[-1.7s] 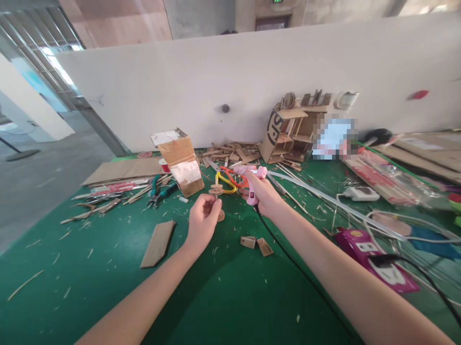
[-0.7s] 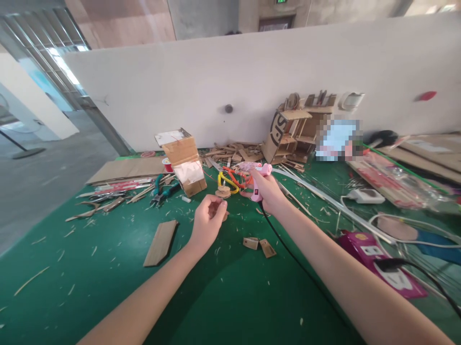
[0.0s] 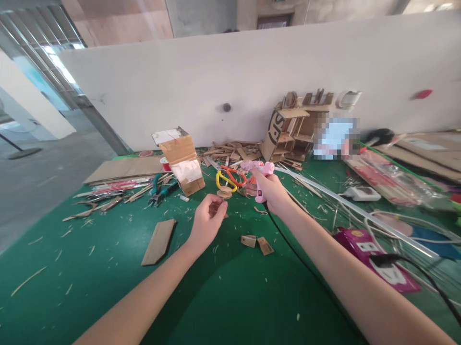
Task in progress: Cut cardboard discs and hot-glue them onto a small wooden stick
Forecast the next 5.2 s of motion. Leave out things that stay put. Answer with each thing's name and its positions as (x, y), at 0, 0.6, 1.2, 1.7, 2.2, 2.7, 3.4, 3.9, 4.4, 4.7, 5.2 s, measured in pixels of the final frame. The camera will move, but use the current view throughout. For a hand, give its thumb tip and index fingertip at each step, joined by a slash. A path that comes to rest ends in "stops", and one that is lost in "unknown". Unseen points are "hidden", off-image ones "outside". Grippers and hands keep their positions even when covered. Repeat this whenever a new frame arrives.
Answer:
pink hot glue gun: (259, 172) (253, 176) (258, 168) (259, 170) (265, 176) (267, 178) (275, 171) (320, 148) (296, 156) (296, 159) (324, 154)
small wooden stick with cardboard discs: (224, 194) (225, 194) (226, 193) (233, 193) (242, 187) (230, 189) (233, 176) (226, 179) (226, 183) (246, 187) (261, 165)
left hand: (226, 203)/(223, 206) (227, 204)/(223, 207) (227, 202)/(223, 204) (239, 191)/(236, 193) (240, 190)/(242, 190) (233, 193)/(230, 186) (231, 183)/(229, 183) (222, 186)/(220, 185) (229, 188)/(226, 178) (242, 193)/(240, 193) (260, 170)/(259, 174)
right hand: (249, 170)/(250, 176) (244, 174)/(244, 182) (251, 166)/(250, 173) (251, 168)/(251, 175) (258, 174)/(257, 179) (261, 175)/(260, 180) (265, 169)/(264, 176) (303, 150)/(294, 161) (286, 157)/(282, 165) (288, 158)/(282, 163) (315, 153)/(302, 159)

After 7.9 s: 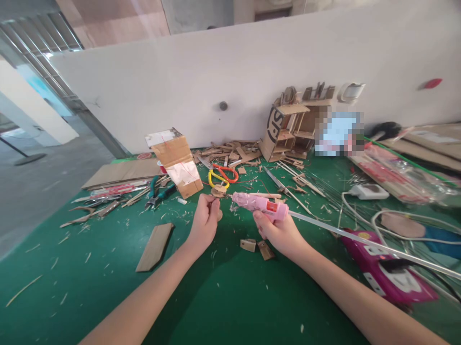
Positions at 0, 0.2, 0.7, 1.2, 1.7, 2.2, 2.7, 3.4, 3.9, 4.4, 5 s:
pink hot glue gun: (262, 205) (262, 205) (262, 203) (261, 204) (262, 204) (261, 203) (262, 203) (261, 204) (264, 200) (247, 194) (247, 194)
right hand: (253, 212)/(254, 220) (254, 212)/(256, 220) (254, 211)/(256, 220) (254, 211)/(259, 221) (253, 211)/(261, 223) (253, 209)/(260, 221) (254, 209)/(259, 220) (253, 211)/(259, 221) (256, 207)/(256, 215) (246, 201)/(251, 210) (247, 209)/(256, 207)

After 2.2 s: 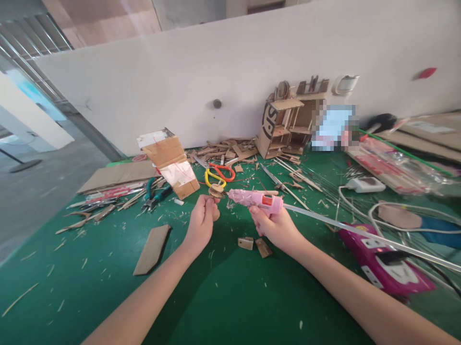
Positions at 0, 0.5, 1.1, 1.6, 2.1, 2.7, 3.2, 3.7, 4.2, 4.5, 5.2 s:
pink hot glue gun: (257, 200) (258, 201) (257, 201) (260, 197) (243, 192) (243, 192) (239, 190) stops
small wooden stick with cardboard discs: (215, 192) (217, 192) (215, 192) (209, 190) (209, 191) (209, 191) (214, 192) (215, 199) stops
right hand: (249, 208)/(256, 219) (249, 207)/(256, 218) (249, 209)/(255, 219) (252, 205)/(253, 213) (242, 199)/(248, 208) (243, 207)/(253, 205) (232, 223)/(232, 210) (223, 222)/(215, 197) (225, 222)/(216, 199) stops

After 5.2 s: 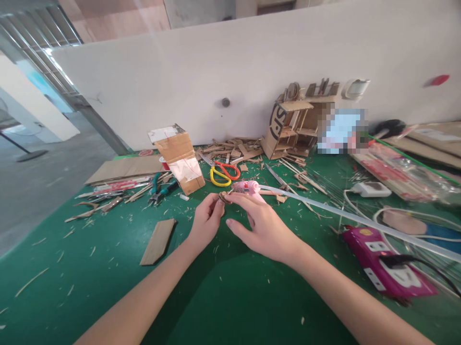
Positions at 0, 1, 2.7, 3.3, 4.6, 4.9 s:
pink hot glue gun: (249, 188) (249, 188) (249, 188) (250, 189) (258, 208) (258, 209)
left hand: (225, 200)/(226, 204) (225, 204)/(226, 206) (218, 200)/(219, 196) stops

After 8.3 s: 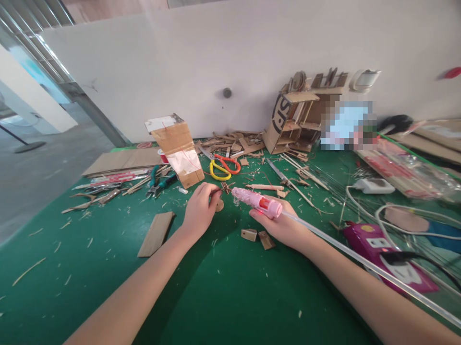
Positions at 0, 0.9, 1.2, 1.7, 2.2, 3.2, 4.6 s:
right hand: (252, 210)/(257, 214) (251, 211)/(258, 217) (251, 211)/(253, 215) (251, 211)/(253, 214) (252, 211)/(251, 209) stops

